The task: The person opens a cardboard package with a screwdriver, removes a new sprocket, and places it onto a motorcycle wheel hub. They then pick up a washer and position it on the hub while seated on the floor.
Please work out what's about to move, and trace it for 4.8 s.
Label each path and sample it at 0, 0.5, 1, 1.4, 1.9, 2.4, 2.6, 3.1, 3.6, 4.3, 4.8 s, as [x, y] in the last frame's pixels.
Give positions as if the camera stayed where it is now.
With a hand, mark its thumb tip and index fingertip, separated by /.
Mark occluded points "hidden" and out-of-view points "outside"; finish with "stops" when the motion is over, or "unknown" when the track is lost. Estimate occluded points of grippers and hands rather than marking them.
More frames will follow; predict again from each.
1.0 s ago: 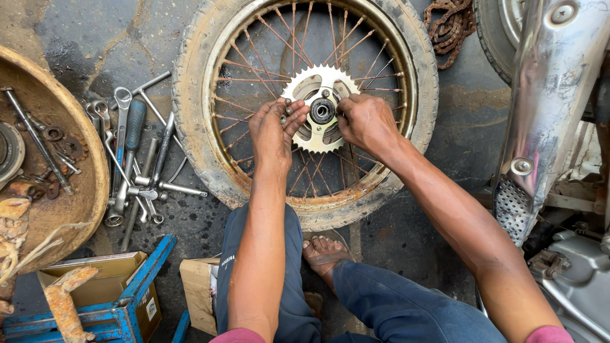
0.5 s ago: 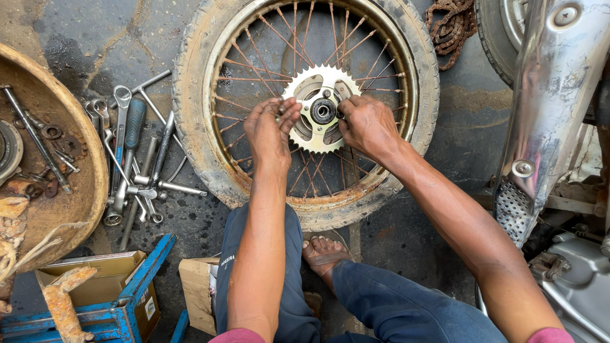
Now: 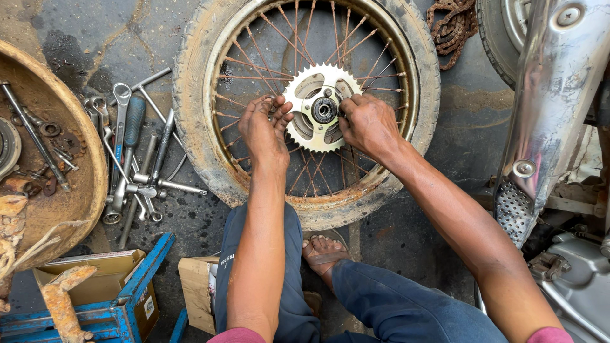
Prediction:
left hand: [267, 102]/[270, 97] [268, 96]/[273, 98] [265, 95]/[271, 97] [256, 97]/[269, 101] [256, 96]/[268, 101] [257, 96]/[269, 100] [257, 97]/[270, 101] [257, 96]/[269, 101] [258, 98]/[269, 100] [264, 102]/[270, 97] [267, 102]/[272, 96]

